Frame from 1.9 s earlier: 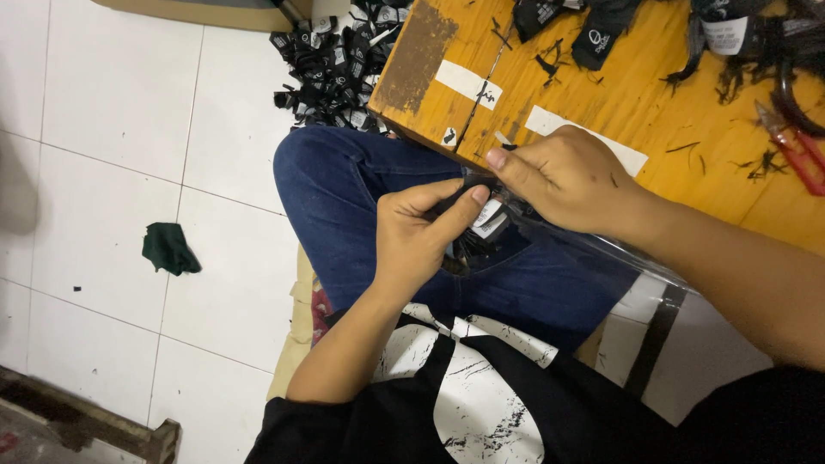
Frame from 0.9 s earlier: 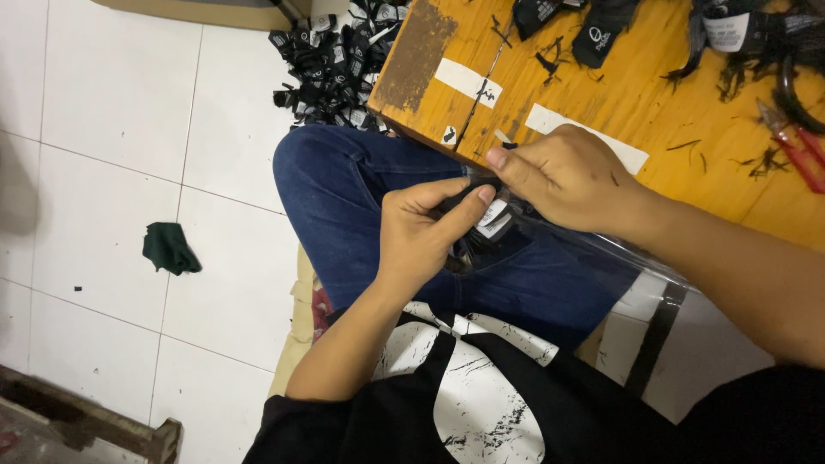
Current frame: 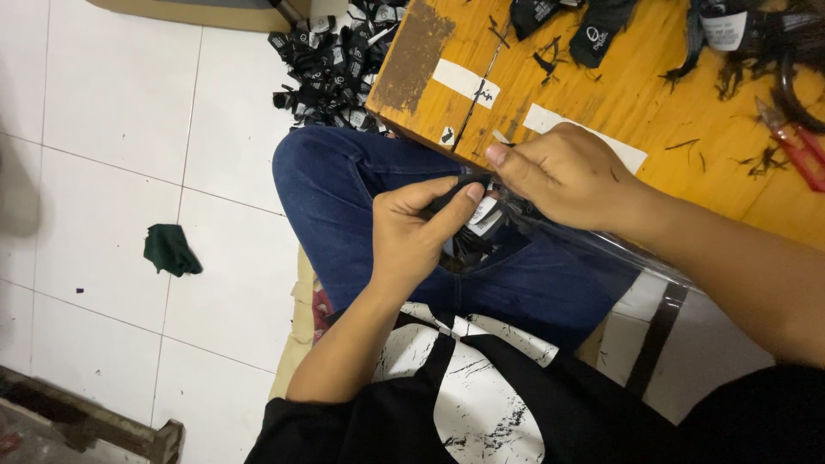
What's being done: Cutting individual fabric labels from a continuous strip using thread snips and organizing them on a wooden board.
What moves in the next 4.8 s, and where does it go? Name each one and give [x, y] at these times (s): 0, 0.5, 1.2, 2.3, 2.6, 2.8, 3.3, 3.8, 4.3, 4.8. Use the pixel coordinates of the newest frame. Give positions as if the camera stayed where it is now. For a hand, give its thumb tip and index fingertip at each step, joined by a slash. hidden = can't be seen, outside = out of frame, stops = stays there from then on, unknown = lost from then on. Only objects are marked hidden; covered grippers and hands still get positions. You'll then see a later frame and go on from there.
bundle of black and white fabric labels: [477, 210] [475, 210] [475, 208] [476, 209] [475, 208] [475, 208] [475, 206] [474, 205] [476, 165] [493, 107]
black thread snips: [507, 151] [503, 151] [506, 151] [505, 152] [504, 152] [505, 151] [503, 159] [526, 147] [576, 179] [594, 62]
left hand: [482, 193]/[478, 184] [484, 192]/[480, 183] [482, 193]/[478, 184] [481, 193]/[479, 187] [484, 192]/[479, 185] [483, 190]/[478, 184] [483, 190]/[478, 184] [476, 189]/[474, 183] [462, 148]/[476, 107] [503, 84]/[500, 64]
right hand: [492, 141]/[553, 202] [489, 143]/[554, 199] [492, 142]/[549, 206] [491, 142]/[555, 201] [490, 144]/[554, 202] [490, 144]/[550, 204] [498, 133]/[544, 199] [483, 184]/[485, 167] [524, 173]/[513, 181] [524, 99]/[540, 72]

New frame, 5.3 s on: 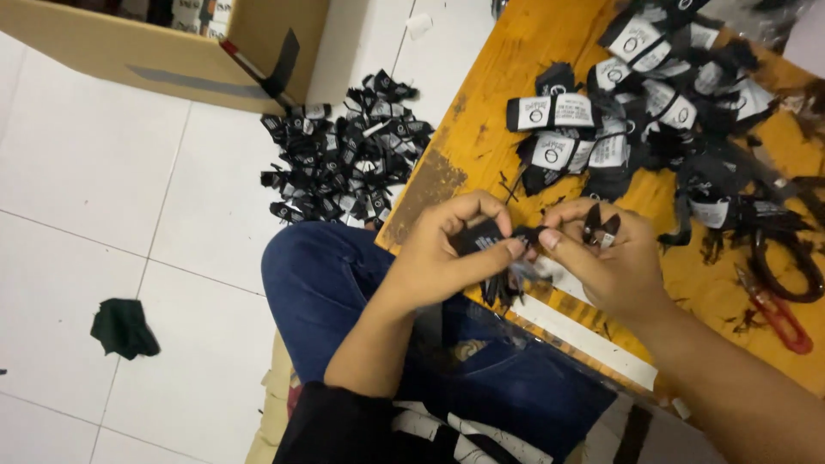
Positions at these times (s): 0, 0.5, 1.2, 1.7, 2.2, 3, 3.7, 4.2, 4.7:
bundle of black and white fabric labels: [498, 253] [516, 273] [493, 280] [478, 276] [478, 276] [473, 273] stops
black thread snips: [599, 232] [607, 253] [555, 246] [536, 260] [533, 261] [530, 257] stops
left hand: [520, 255]/[515, 236] [547, 291]/[543, 267] [506, 267]/[509, 260] [493, 262]/[494, 261] [494, 259]/[496, 258] [488, 254]/[491, 251] stops
right hand: [538, 234]/[545, 225] [545, 254]/[552, 250] [566, 237]/[546, 273] [539, 253]/[545, 301] [538, 254]/[545, 303] [535, 250]/[549, 301] [536, 250]/[543, 297] [535, 250]/[547, 298] [536, 246]/[550, 298]

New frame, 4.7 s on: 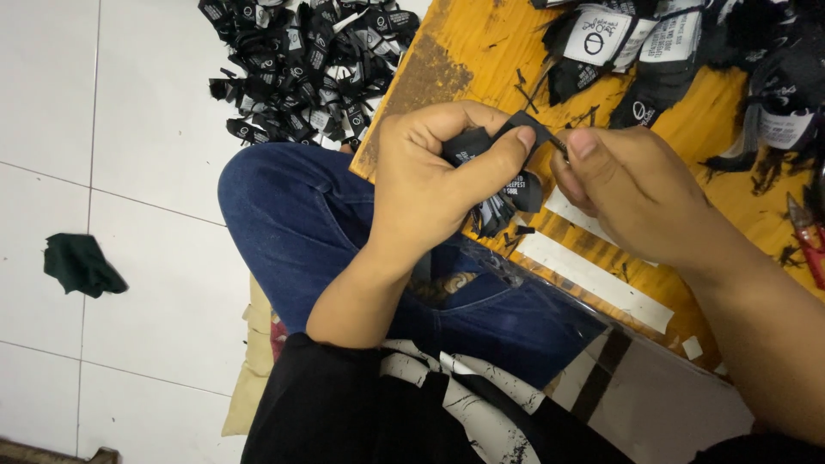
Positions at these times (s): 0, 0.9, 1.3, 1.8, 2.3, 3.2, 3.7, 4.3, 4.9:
bundle of black and white fabric labels: [496, 171] [501, 174] [508, 181] stops
left hand: [523, 144]/[520, 144] [525, 145]/[522, 153] [534, 153]/[532, 170] [537, 154]/[534, 166] stops

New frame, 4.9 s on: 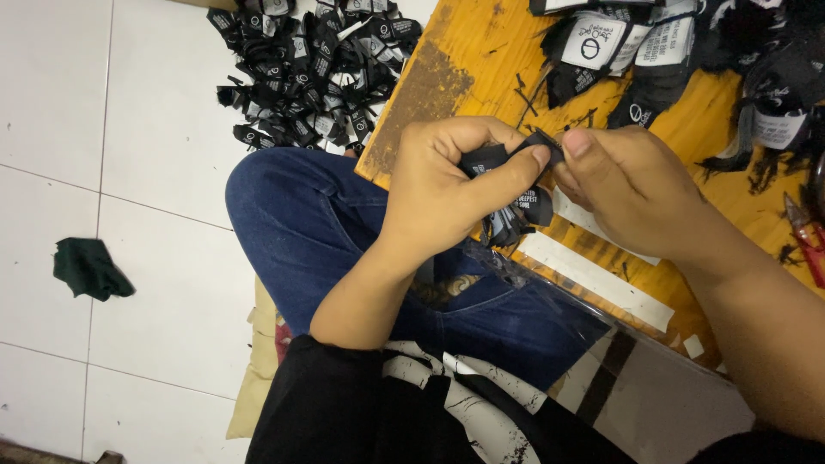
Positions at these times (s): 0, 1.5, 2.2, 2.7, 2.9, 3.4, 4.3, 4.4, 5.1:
bundle of black and white fabric labels: [511, 186] [505, 178] [511, 172] [518, 165] [509, 186] [505, 171] [577, 148] [573, 143] [581, 140]
black thread snips: [562, 153] [566, 151] [618, 126] [610, 175] [597, 185] [614, 162] [692, 126] [703, 112] [691, 122]
left hand: [536, 161]/[535, 169] [528, 153]/[528, 161] [537, 151]/[532, 162] [502, 107]/[561, 100] [506, 129]/[558, 80] [475, 159]/[472, 53] [576, 144]/[540, 156] [572, 138]/[536, 153] [593, 131]/[588, 109]
right hand: [571, 144]/[582, 207] [572, 139]/[585, 202] [559, 160]/[563, 131] [537, 186]/[540, 176] [534, 192]/[539, 186] [544, 182]/[549, 169] [609, 133]/[622, 116] [599, 129]/[634, 100] [594, 120]/[602, 107]

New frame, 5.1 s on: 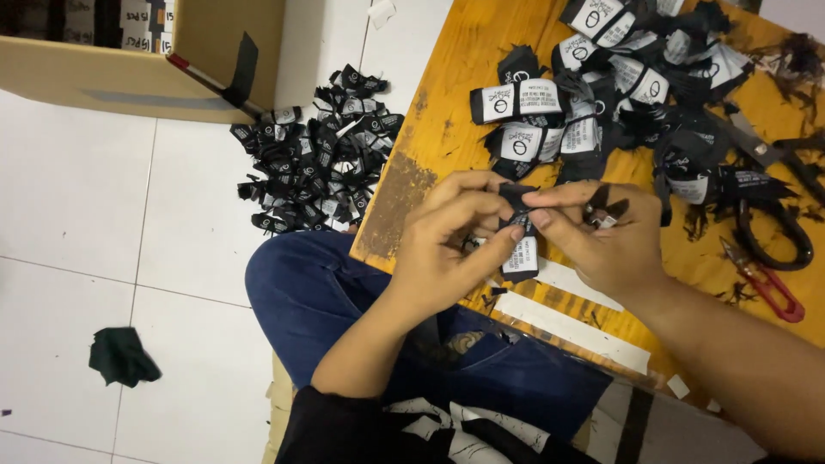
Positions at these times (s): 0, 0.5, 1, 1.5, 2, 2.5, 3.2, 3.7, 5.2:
bundle of black and white fabric labels: [518, 233] [508, 248] [485, 238] [479, 239] [480, 235] [480, 235] [480, 235] stops
black thread snips: [603, 213] [601, 205] [574, 206] [530, 209] [531, 203] [530, 202] [531, 201] [530, 207] [531, 209]
left hand: [521, 230]/[513, 213] [521, 238]/[507, 244] [499, 228]/[502, 225] [492, 229]/[496, 226] [488, 228]/[492, 220] [490, 228]/[492, 219] [490, 228]/[493, 223] [496, 229]/[498, 215] [498, 231]/[503, 217]
right hand: [529, 214]/[534, 204] [532, 209]/[537, 202] [543, 190]/[530, 215] [544, 199]/[546, 251] [547, 200]/[526, 219] [543, 199]/[527, 225] [544, 194]/[532, 228] [542, 200]/[526, 228] [539, 203]/[529, 231]

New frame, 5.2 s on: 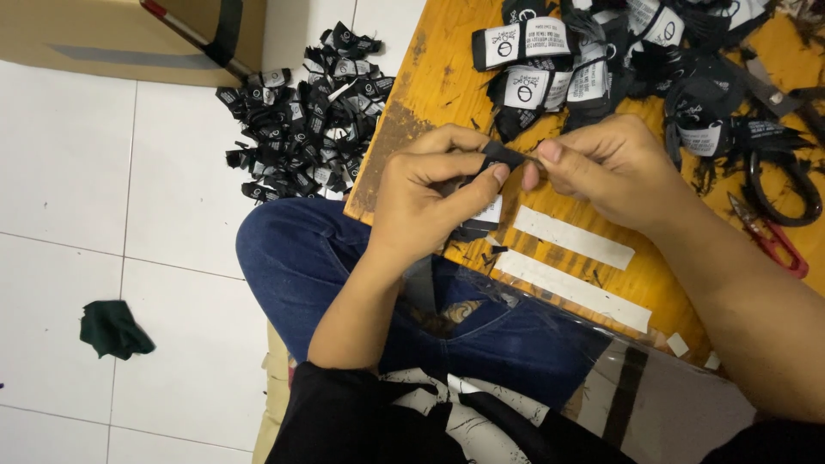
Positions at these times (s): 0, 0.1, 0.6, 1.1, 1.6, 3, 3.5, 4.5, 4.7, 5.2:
bundle of black and white fabric labels: [487, 189] [487, 189] [489, 190] [491, 192] [493, 193] [497, 169] [506, 184] [506, 192] [506, 193] [511, 196]
black thread snips: [535, 160] [535, 160] [535, 161] [534, 160] [534, 162] [565, 198] [588, 140] [589, 149] [596, 146] [583, 144]
left hand: [500, 182]/[505, 166] [502, 180]/[506, 165] [501, 182]/[506, 167] [505, 182]/[510, 167] [512, 186]/[513, 171] [500, 164]/[512, 135] [515, 173]/[503, 113] [514, 172]/[493, 151] [518, 176]/[501, 165] [514, 178]/[516, 172]
right hand: [544, 152]/[532, 185] [542, 151]/[530, 184] [543, 151]/[531, 187] [541, 151]/[532, 187] [538, 153]/[532, 186] [504, 206]/[510, 204] [519, 161]/[540, 151] [524, 157]/[536, 149] [525, 160]/[538, 149] [519, 161]/[531, 153]

